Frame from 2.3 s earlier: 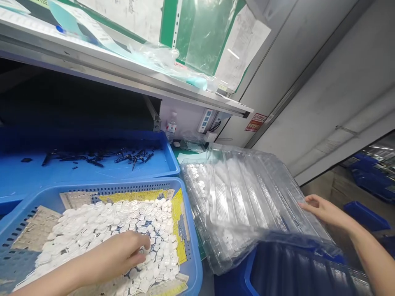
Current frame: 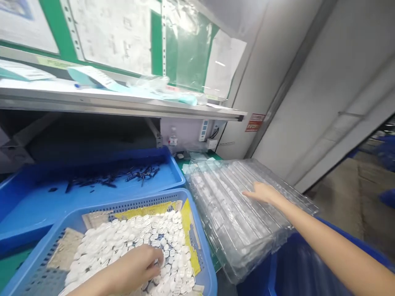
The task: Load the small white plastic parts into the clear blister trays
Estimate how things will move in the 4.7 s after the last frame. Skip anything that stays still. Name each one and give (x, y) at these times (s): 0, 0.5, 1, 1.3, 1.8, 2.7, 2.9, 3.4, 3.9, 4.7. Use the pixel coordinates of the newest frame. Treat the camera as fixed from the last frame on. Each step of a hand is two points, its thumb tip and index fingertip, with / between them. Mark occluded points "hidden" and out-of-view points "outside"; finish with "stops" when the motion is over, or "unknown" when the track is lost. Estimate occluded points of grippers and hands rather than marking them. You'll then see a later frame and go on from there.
left hand: (156, 266)/(158, 276) (156, 270)/(159, 273) (154, 265)/(158, 271) (157, 270)/(167, 256) outside/(169, 254) outside/(169, 254) outside/(169, 255) outside/(168, 255) outside/(168, 248) (124, 254)/(132, 224)
right hand: (245, 191)/(251, 189) (240, 191)/(250, 193) (240, 192)/(249, 193) (239, 192)/(249, 192) (241, 191)/(249, 186) (241, 188)/(250, 184) (241, 189)/(250, 184) (239, 191)/(248, 186) (240, 192)/(248, 187) outside/(155, 239)

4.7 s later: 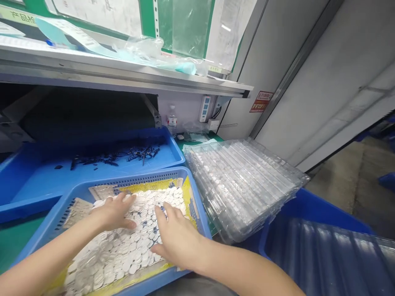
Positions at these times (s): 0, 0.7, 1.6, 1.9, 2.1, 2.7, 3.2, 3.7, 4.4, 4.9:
handful of small white plastic parts: hidden (153, 241) (164, 219) (163, 218) (164, 216) (164, 219) (163, 217) (164, 217) (154, 220) (156, 215)
left hand: (132, 219)/(137, 196) (142, 255)/(161, 218) (166, 205)/(164, 211) (159, 196)/(156, 204) (162, 199)/(159, 207) (166, 222)/(169, 216) (162, 211)/(163, 215) (166, 217)/(160, 219) (158, 207)/(159, 211) (153, 195)/(153, 200)
right hand: (153, 256)/(158, 208) (162, 259)/(158, 222) (171, 203)/(161, 203) (173, 202)/(164, 204) (175, 201)/(165, 202) (173, 203)/(162, 203) (176, 199)/(167, 198) (176, 204)/(170, 204) (160, 213)/(163, 221) (172, 211)/(177, 217)

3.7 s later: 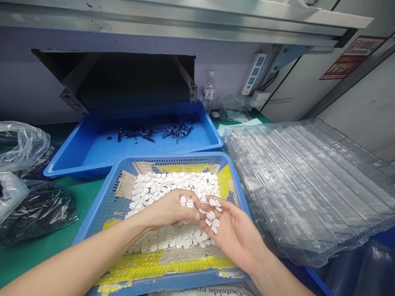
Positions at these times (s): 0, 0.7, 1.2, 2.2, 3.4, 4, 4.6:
handful of small white plastic parts: (204, 211) (194, 215) (197, 211) (194, 214) (195, 214) (194, 218) (192, 221)
left hand: (207, 214)/(198, 212) (200, 203)/(199, 206) (194, 189)/(192, 192) (198, 198)/(198, 203) (195, 194)/(206, 196) (200, 202)/(210, 200) (200, 201)/(214, 199)
right hand: (217, 199)/(210, 199) (200, 209)/(202, 215) (216, 211)/(222, 218) (203, 208)/(206, 216) (208, 207)/(206, 211) (201, 206)/(195, 204) (198, 209)/(192, 208)

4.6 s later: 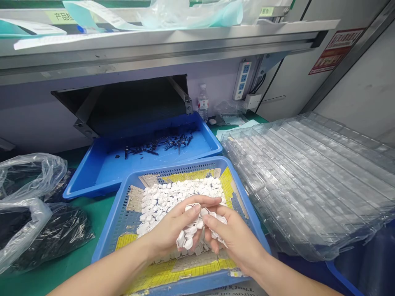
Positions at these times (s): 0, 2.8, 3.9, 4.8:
handful of small white plastic parts: (199, 225) (319, 128) stops
left hand: (204, 205)/(217, 202) (195, 239)/(204, 224) (198, 198)/(196, 205) (199, 194)/(195, 204)
right hand: (202, 212)/(198, 213) (217, 239)/(210, 218) (221, 206)/(204, 204) (218, 205)/(209, 206)

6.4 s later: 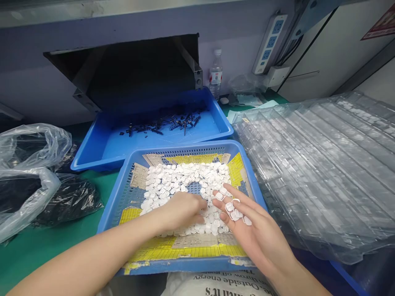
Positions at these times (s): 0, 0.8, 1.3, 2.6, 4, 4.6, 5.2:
handful of small white plastic parts: (231, 207) (225, 213) (225, 215) (206, 205) (212, 209) (211, 213) (212, 207)
left hand: (204, 217)/(203, 216) (223, 222)/(219, 217) (206, 181)/(205, 190) (198, 171)/(213, 188) (188, 167)/(210, 184) (200, 172)/(207, 181) (206, 188)/(216, 182)
right hand: (231, 196)/(224, 185) (230, 190)/(210, 186) (228, 193)/(212, 189) (213, 205)/(209, 200) (228, 197)/(230, 204) (213, 200)/(211, 207) (213, 194)/(214, 204)

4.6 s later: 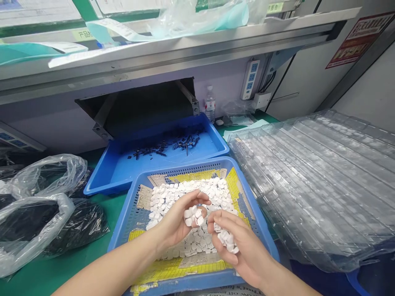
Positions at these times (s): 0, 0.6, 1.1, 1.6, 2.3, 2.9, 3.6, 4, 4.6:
handful of small white plastic parts: (213, 227) (213, 221) (212, 225) (215, 227) (218, 224) (227, 227) outside outside outside
left hand: (201, 189)/(207, 197) (206, 203)/(214, 197) (204, 199)/(214, 194) (209, 204)/(223, 202) (203, 202)/(205, 194) (200, 188)/(197, 191) (388, 191)/outside (367, 174)/(383, 180) outside/(393, 171)
right hand: (213, 214)/(212, 221) (213, 208)/(215, 219) (208, 213)/(206, 223) (208, 214)/(207, 224) (215, 210)/(215, 217) (226, 202)/(209, 203) outside outside outside/(382, 151)

